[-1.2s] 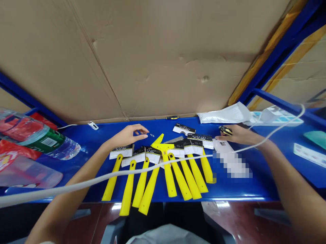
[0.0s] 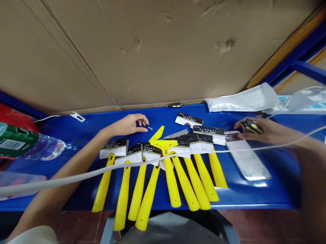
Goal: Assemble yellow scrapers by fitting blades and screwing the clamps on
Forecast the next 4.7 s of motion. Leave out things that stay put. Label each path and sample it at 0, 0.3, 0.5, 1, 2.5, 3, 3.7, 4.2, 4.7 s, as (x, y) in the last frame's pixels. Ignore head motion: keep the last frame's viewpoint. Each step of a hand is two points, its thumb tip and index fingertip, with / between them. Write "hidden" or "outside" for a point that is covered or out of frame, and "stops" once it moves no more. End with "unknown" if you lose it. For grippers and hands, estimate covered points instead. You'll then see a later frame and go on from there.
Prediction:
yellow scraper body with long handle: (169, 168) (169, 168) (169, 168) (170, 167) (232, 121) (258, 99) (226, 101) (209, 111) (211, 114)
black and yellow screwdriver: (251, 126) (251, 126) (251, 126) (251, 126) (252, 91) (243, 68) (214, 80) (201, 88) (203, 84)
thin metal scraper blade: (176, 134) (176, 134) (176, 134) (176, 134) (176, 134) (176, 134) (166, 95) (174, 88) (180, 88)
left hand: (150, 130)/(148, 127) (152, 130)/(149, 130) (152, 129)/(149, 130) (170, 151)/(170, 142) (200, 96)/(193, 95) (183, 126)/(180, 126) (171, 98)/(166, 98) (180, 91)/(174, 92) (183, 93)/(180, 91)
right hand: (235, 135)/(235, 130) (235, 134)/(234, 130) (235, 134)/(235, 130) (236, 134)/(235, 130) (224, 107)/(222, 106) (212, 87)/(218, 86) (193, 91)/(200, 92) (180, 100)/(185, 97) (179, 88)/(185, 97)

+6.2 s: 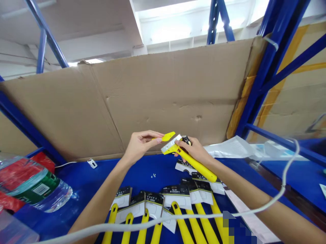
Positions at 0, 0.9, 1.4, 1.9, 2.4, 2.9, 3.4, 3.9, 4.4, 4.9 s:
yellow scraper body with long handle: (192, 161) (191, 160) (189, 163) (188, 162) (187, 157) (189, 155) (187, 159) (185, 168) (186, 170) (188, 160)
black and yellow screwdriver: (186, 141) (186, 140) (187, 143) (187, 144) (190, 141) (193, 140) (189, 143) (181, 148) (178, 150) (187, 141)
thin metal scraper blade: (172, 143) (173, 135) (175, 136) (174, 136) (174, 134) (177, 132) (173, 137) (169, 145) (168, 148) (173, 137)
yellow clamp plate: (167, 137) (172, 141) (173, 142) (172, 143) (175, 139) (178, 138) (174, 142) (168, 150) (167, 153) (174, 141)
small silver screw: (152, 176) (152, 176) (152, 176) (152, 176) (152, 176) (152, 176) (152, 175) (162, 151) (163, 156) (169, 143)
left hand: (163, 140)/(162, 138) (170, 142)/(169, 140) (170, 141)/(169, 143) (168, 141)/(167, 145) (158, 136)/(160, 142) (150, 178)/(153, 172) (151, 176)/(150, 173) (164, 152)/(162, 151) (166, 160)/(162, 154) (161, 160)/(160, 162)
right hand: (173, 141)/(177, 146) (172, 141)/(175, 147) (173, 144)/(176, 149) (172, 145)/(176, 149) (175, 141)/(178, 146) (178, 139)/(182, 143) (175, 143)/(178, 147) (168, 151)/(171, 154) (167, 154)/(168, 158) (173, 142)/(177, 145)

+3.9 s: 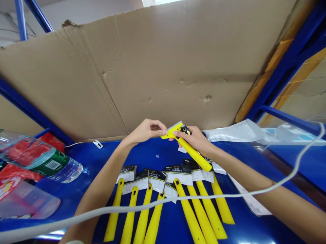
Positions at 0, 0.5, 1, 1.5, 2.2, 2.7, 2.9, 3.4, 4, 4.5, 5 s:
yellow scraper body with long handle: (190, 149) (190, 151) (193, 142) (192, 143) (190, 146) (189, 149) (189, 151) (188, 154) (186, 150) (181, 146) (180, 143)
black and yellow screwdriver: (185, 130) (183, 132) (193, 122) (191, 123) (187, 129) (185, 131) (183, 133) (181, 135) (188, 129) (193, 130) (213, 137)
thin metal scraper blade: (174, 126) (172, 129) (178, 118) (176, 120) (172, 127) (169, 130) (168, 133) (173, 128) (180, 122) (181, 120) (191, 126)
yellow clamp plate: (172, 131) (171, 135) (179, 122) (177, 125) (172, 130) (170, 134) (169, 137) (165, 141) (177, 126) (180, 124) (191, 130)
small silver screw: (166, 132) (166, 138) (173, 125) (173, 127) (170, 134) (168, 138) (167, 141) hidden hidden hidden hidden
small silver screw: (157, 156) (157, 156) (157, 156) (157, 156) (162, 156) (163, 139) (164, 131) (174, 135) hidden hidden hidden
left hand: (168, 133)/(166, 133) (169, 141)/(165, 136) (164, 141)/(163, 144) (160, 157)/(160, 156) (163, 158)/(162, 157) (164, 147)/(163, 147) (165, 129)/(163, 131) (176, 135)/(174, 134) (184, 136)/(179, 128) (181, 146)/(181, 125) (180, 148)/(191, 127)
right hand: (172, 133)/(174, 136) (171, 136)/(172, 140) (178, 123)/(182, 126) (177, 125)/(180, 128) (173, 131)/(176, 134) (171, 135)/(173, 137) (170, 137)/(171, 140) (169, 141)/(169, 143) (174, 129)/(178, 132) (180, 125)/(183, 132) (195, 142)/(192, 137)

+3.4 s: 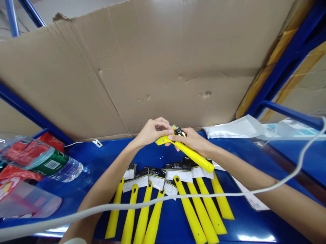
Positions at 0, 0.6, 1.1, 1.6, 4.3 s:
yellow scraper body with long handle: (187, 151) (185, 147) (180, 143) (179, 141) (131, 162)
black and yellow screwdriver: (180, 132) (187, 126) (192, 127) (212, 134) (291, 202)
thin metal scraper blade: (172, 126) (179, 120) (180, 117) (190, 123) (141, 137)
yellow clamp plate: (165, 139) (176, 124) (179, 121) (190, 127) (141, 141)
small silver screw: (172, 132) hidden hidden hidden (145, 146)
left hand: (175, 132)/(173, 132) (183, 133)/(178, 126) (180, 144)/(180, 122) (180, 145)/(190, 124) (140, 153)/(136, 144)
right hand: (168, 139)/(168, 140) (174, 127)/(177, 130) (179, 123)/(182, 130) (195, 139)/(192, 135) (262, 200)/(271, 189)

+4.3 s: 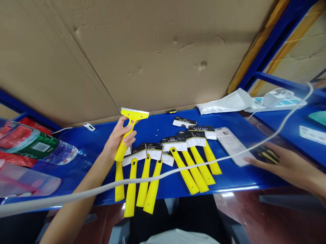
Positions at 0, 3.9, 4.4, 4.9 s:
yellow scraper body with long handle: (126, 136) (132, 141) stops
black and yellow screwdriver: (266, 155) hidden (267, 155) (249, 131)
thin metal scraper blade: (135, 110) (143, 118) stops
yellow clamp plate: (134, 115) (142, 123) stops
small silver screw: (129, 115) (136, 122) stops
small silver screw: (140, 116) (148, 124) stops
left hand: (135, 126)/(129, 118) (140, 134)/(135, 128) stops

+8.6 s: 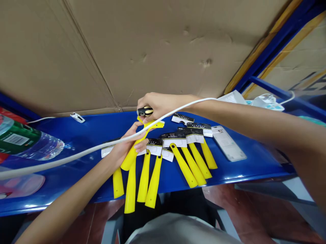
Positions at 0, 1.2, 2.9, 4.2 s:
yellow scraper body with long handle: (137, 144) (137, 142) (130, 138) (133, 134)
black and yellow screwdriver: (145, 111) (143, 112) (261, 145) (255, 146)
thin metal scraper blade: (158, 121) hidden (141, 108) (144, 109)
yellow clamp plate: (152, 124) (150, 123) (140, 115) (142, 115)
left hand: (147, 133)/(145, 125) (148, 133)/(143, 125) (140, 130)/(133, 117) (141, 130)/(135, 120)
right hand: (145, 124)/(147, 120) (143, 122)/(147, 118) (242, 149)/(246, 145) (238, 149)/(239, 144)

